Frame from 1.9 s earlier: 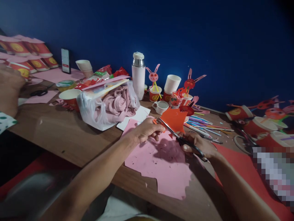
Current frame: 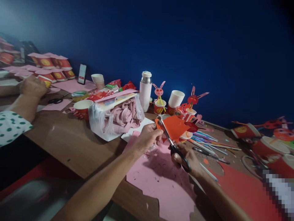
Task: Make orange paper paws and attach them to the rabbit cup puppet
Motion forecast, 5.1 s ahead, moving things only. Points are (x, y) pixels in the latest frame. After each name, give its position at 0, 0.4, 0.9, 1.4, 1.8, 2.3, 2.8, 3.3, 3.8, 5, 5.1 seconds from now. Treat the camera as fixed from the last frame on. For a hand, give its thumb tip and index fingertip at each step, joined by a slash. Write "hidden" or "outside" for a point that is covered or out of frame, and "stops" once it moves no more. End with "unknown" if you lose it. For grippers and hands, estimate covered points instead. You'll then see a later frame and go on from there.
orange paper sheet: (175, 128) (176, 130) (176, 132) (176, 133) (176, 133) (175, 134) (174, 134) (176, 132) (175, 135) (173, 139) (173, 139)
right hand: (172, 155)/(173, 151) (176, 156)/(177, 154) (175, 157)/(176, 156) (175, 157)/(177, 156) (174, 157)/(178, 156) (173, 159)/(177, 156) (171, 159)/(178, 154) (172, 154)/(177, 152) (171, 158)/(177, 160) (173, 161)/(173, 153) (174, 161)/(174, 155)

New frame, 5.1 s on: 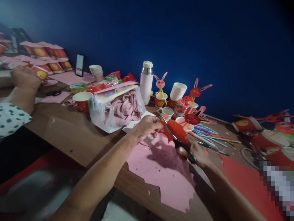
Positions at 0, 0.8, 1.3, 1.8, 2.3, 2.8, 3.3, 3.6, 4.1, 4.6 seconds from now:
left hand: (163, 127)/(160, 128) (162, 127)/(161, 129) (164, 128)/(161, 128) (167, 124)/(163, 125) (168, 123)/(163, 125) (167, 125)/(160, 126) (167, 126)/(161, 126) (167, 126)/(162, 127) stops
right hand: (176, 152)/(175, 146) (180, 149)/(184, 155) (179, 151)/(179, 147) (176, 148)/(180, 148) (174, 149)/(177, 147) (177, 152)/(172, 143) (177, 152)/(175, 151) (178, 152)/(174, 150) (178, 151)/(180, 153) (179, 155)/(185, 151)

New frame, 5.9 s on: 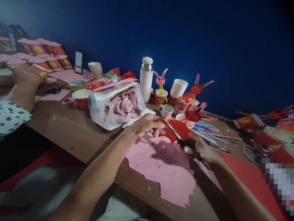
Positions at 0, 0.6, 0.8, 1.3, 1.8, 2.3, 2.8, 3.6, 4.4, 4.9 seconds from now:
orange paper sheet: (177, 131) (177, 127) (176, 128) (175, 130) (174, 131) (176, 126) (172, 127) (171, 129) stops
left hand: (166, 127)/(163, 128) (168, 121)/(163, 123) (167, 123)/(162, 124) (166, 127)/(160, 127) (164, 128)/(162, 126) (167, 121)/(162, 124) (162, 120)/(159, 122) (161, 122)/(157, 124) (159, 125)/(155, 124) (157, 124)/(154, 124)
right hand: (181, 152)/(184, 145) (177, 146)/(181, 145) (180, 148)/(181, 150) (179, 150)/(186, 153) (176, 153)/(186, 153) (178, 145)/(184, 151) (174, 148)/(180, 146) (174, 150)/(179, 148) (175, 150)/(180, 149) (174, 153)/(180, 148)

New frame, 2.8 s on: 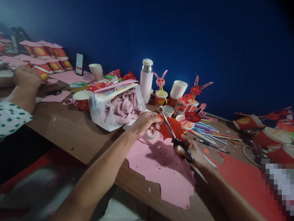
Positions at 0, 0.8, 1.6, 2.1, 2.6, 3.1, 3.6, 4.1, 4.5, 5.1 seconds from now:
orange paper sheet: (172, 128) (171, 130) (170, 131) (170, 132) (172, 128) (169, 129) (167, 131) (167, 132) (167, 132) (170, 129)
left hand: (162, 121)/(159, 122) (161, 123)/(157, 124) (159, 125)/(155, 125) (157, 125)/(154, 125) (166, 118)/(161, 123) (163, 120)/(160, 123) (160, 124)/(159, 126) (161, 125)/(159, 126) (160, 125)/(159, 127) (164, 122)/(159, 126)
right hand: (174, 149)/(180, 147) (174, 151)/(179, 148) (175, 151)/(180, 149) (174, 154)/(180, 149) (173, 147)/(178, 145) (173, 149)/(177, 150) (174, 151)/(176, 150) (173, 153)/(177, 151) (172, 154)/(171, 147) (172, 149)/(177, 145)

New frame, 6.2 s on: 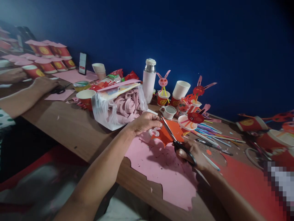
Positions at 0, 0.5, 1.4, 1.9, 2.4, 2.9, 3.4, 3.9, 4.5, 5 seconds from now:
black-handled scissors: (175, 141) (176, 141) (177, 139) (177, 140) (177, 140) (177, 141) (178, 141) (181, 142) stops
orange paper sheet: (170, 132) (170, 133) (169, 131) (169, 131) (169, 132) (170, 132) (172, 132) (175, 132) stops
left hand: (164, 126)/(161, 127) (164, 126)/(161, 127) (166, 124)/(164, 125) (165, 125)/(162, 126) (166, 125)/(162, 126) (164, 125)/(161, 126) (165, 126)/(162, 127) (166, 129)/(166, 130) (167, 131)/(166, 132) (165, 132)/(165, 133)
right hand: (177, 154)/(175, 148) (181, 152)/(182, 161) (179, 149)/(179, 151) (179, 150)/(178, 151) (178, 150)/(179, 152) (178, 150)/(181, 151) (180, 151)/(179, 146) (184, 153)/(183, 147) (185, 155)/(181, 147) (185, 155)/(185, 148)

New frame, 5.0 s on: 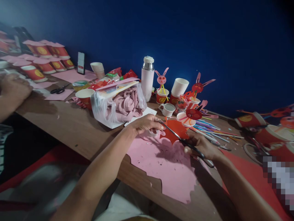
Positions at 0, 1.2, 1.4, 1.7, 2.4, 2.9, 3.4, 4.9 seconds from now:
black-handled scissors: (181, 139) (187, 147) (197, 144) (204, 144) (203, 146) (203, 147) (205, 148) (186, 154)
orange paper sheet: (175, 130) (171, 136) stops
small orange paper paw cutout: hidden (168, 122) (165, 114) (179, 131) (189, 154) (190, 154) (190, 154) (182, 143)
left hand: (164, 129)/(163, 130) (169, 121)/(165, 122) (167, 117)/(165, 119) (179, 134)/(178, 134) (186, 152)/(180, 158) (188, 156)/(183, 157) (191, 154)/(186, 156) (182, 143)/(181, 144)
right hand: (183, 150)/(183, 144) (196, 160)/(187, 159) (200, 158)/(191, 150) (199, 157)/(197, 145) (192, 157)/(194, 146) (193, 158)/(193, 147) (193, 159)/(194, 148) (189, 171)/(186, 157)

